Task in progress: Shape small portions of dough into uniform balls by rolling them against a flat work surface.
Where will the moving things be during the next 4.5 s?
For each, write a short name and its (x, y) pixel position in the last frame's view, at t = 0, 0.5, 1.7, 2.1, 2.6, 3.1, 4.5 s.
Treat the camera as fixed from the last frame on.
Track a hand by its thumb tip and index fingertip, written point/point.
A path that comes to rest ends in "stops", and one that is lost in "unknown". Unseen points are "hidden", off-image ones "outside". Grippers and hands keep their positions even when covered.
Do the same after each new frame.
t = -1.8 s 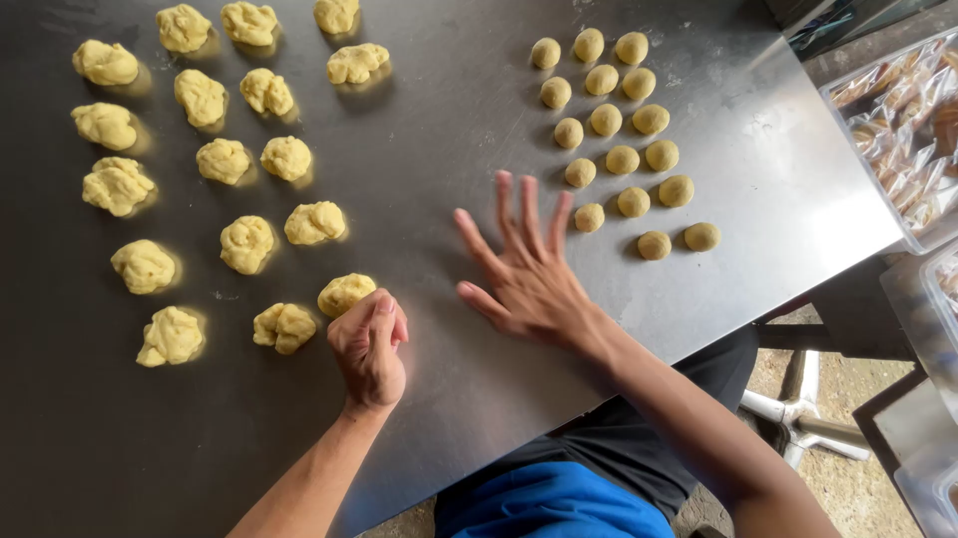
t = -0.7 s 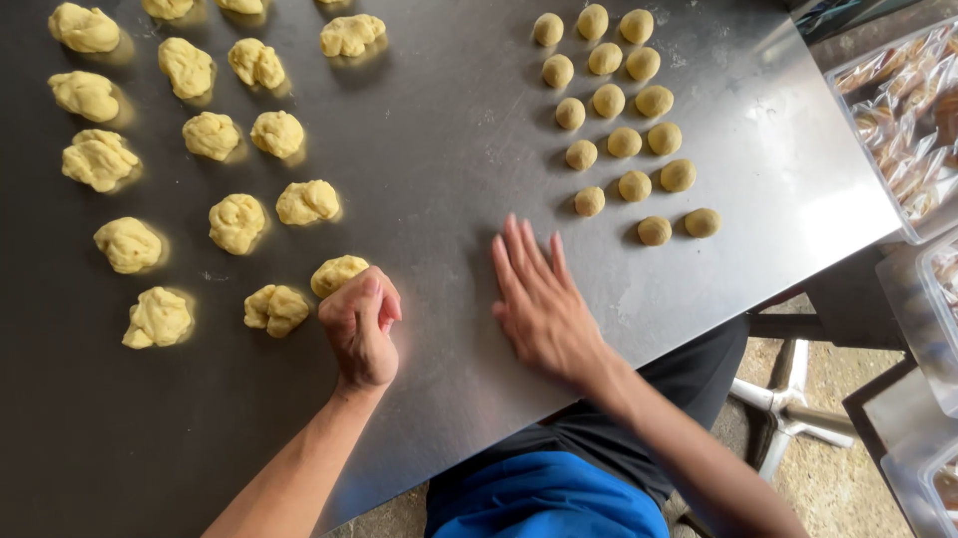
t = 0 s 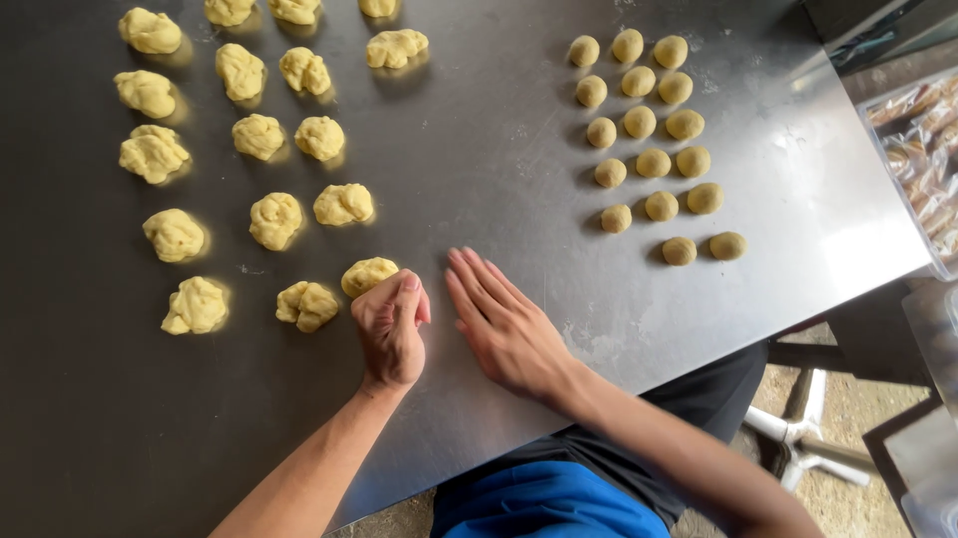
right hand: (454, 319)/(444, 276) (442, 312)/(426, 271) (478, 266)/(468, 220) (434, 271)/(418, 230) (443, 274)/(431, 230) (457, 253)/(447, 208) (475, 254)/(468, 212)

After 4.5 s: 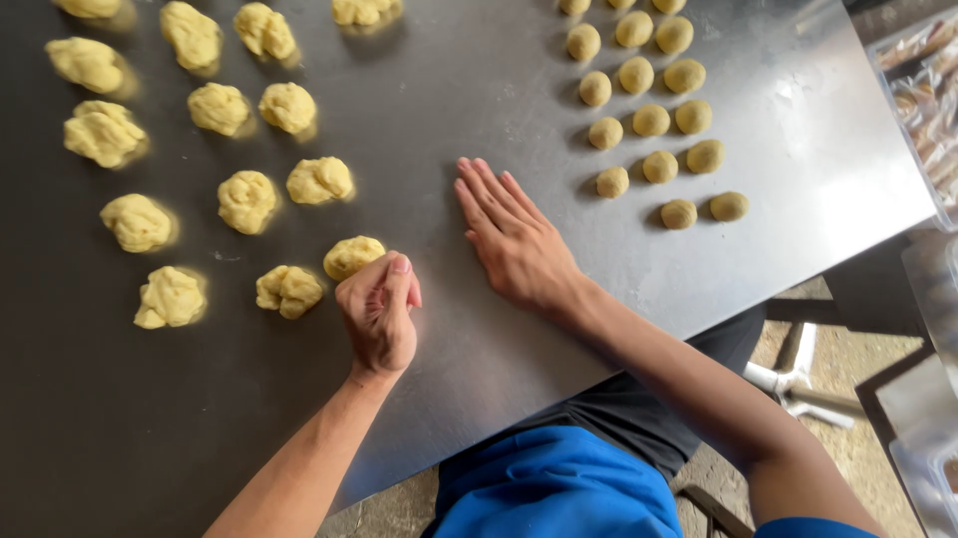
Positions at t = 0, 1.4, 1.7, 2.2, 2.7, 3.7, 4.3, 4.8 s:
small smooth dough ball: hidden (497, 266) (497, 266) (498, 262) (502, 263) (547, 262) (628, 235) (626, 233)
right hand: (467, 229)/(457, 183) (523, 285)/(507, 234) (510, 291)/(479, 240) (510, 287)/(481, 263) (509, 280)/(501, 275) (552, 274)/(537, 261) (637, 256)/(627, 222) (634, 245)/(624, 219)

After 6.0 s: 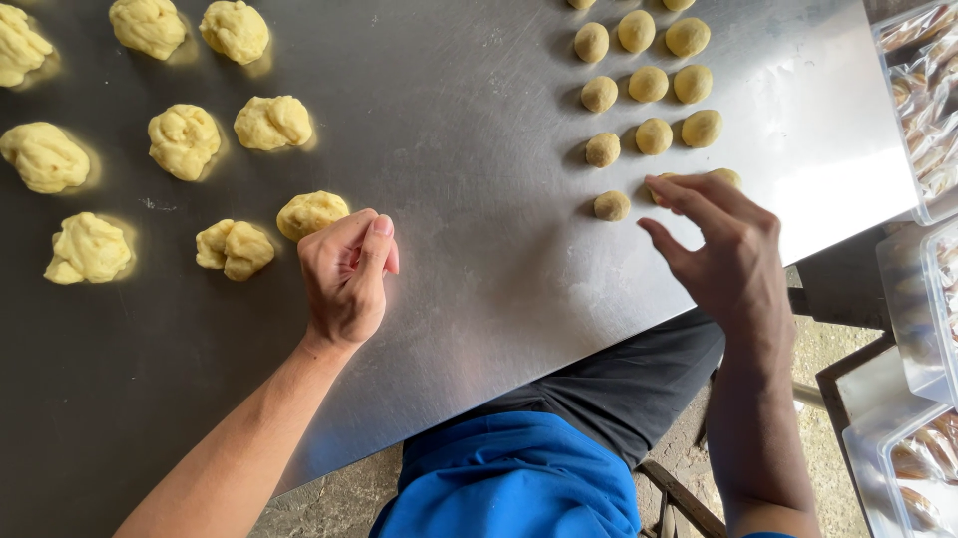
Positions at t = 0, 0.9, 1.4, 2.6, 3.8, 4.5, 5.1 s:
left hand: (380, 218)/(380, 278) (428, 273)/(393, 316) (437, 278)/(408, 316) (367, 274)/(380, 293) (521, 427)/(473, 433) (513, 435)/(474, 435) (477, 462)/(464, 451)
right hand: (636, 219)/(644, 183) outside outside (425, 248)/(433, 152) (469, 307)/(468, 208) (388, 300)/(369, 221) (376, 229)/(374, 129)

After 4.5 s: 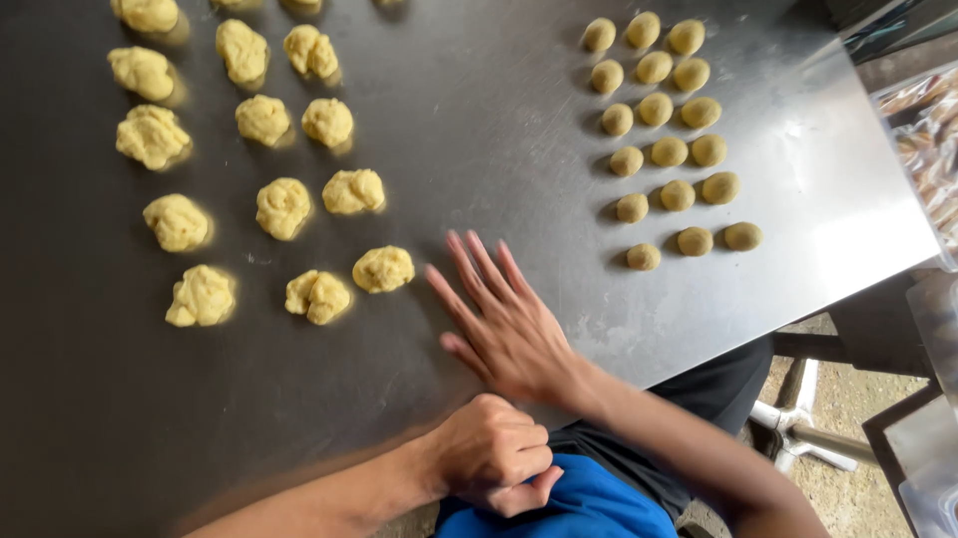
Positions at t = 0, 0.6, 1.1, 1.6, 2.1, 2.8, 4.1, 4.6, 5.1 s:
left hand: (556, 469)/(519, 468) (520, 496)/(509, 485) (508, 478)/(494, 462) (525, 478)/(500, 467) (532, 471)/(506, 468) (546, 469)/(503, 467) (555, 457)/(513, 464) stops
right hand: (441, 341)/(427, 271) (429, 278)/(430, 195) (423, 299)/(416, 224) (460, 277)/(448, 234) (451, 271)/(437, 226) (518, 264)/(512, 219) (458, 272)/(445, 223) (460, 284)/(451, 236) (487, 303)/(481, 257)

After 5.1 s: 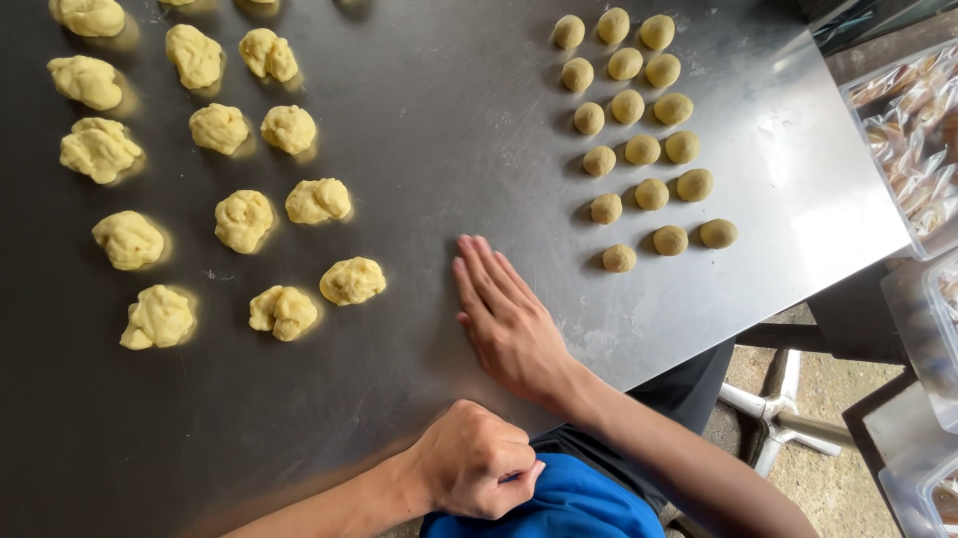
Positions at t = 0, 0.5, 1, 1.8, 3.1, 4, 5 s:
right hand: (462, 309)/(455, 262) (454, 244)/(446, 196) (438, 191)/(437, 145) (478, 290)/(464, 247) (450, 348)/(459, 289) (464, 233)/(458, 187) (454, 199)/(449, 148)

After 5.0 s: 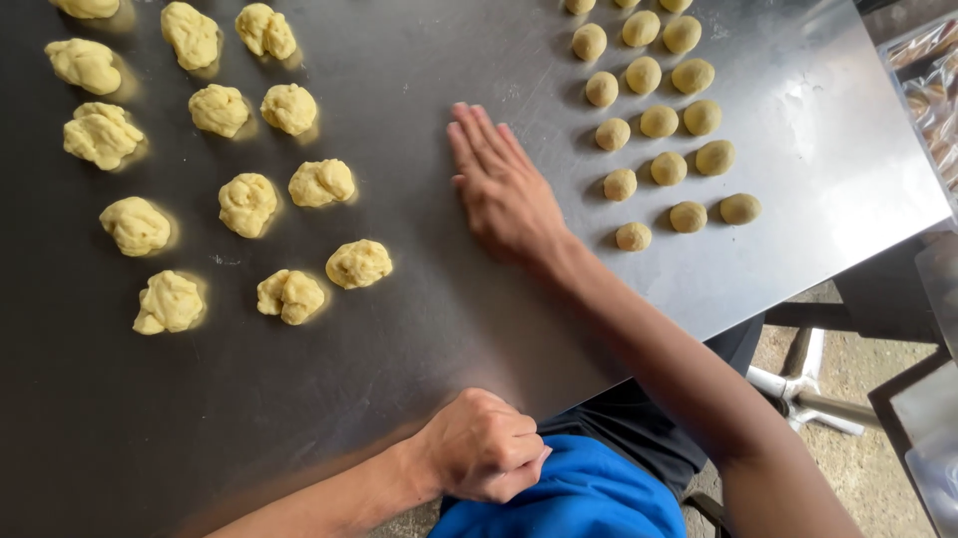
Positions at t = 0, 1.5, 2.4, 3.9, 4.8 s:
right hand: (459, 177)/(453, 123) (414, 227)/(397, 169) (509, 284)/(514, 212) (415, 217)/(422, 136) (531, 380)/(546, 291)

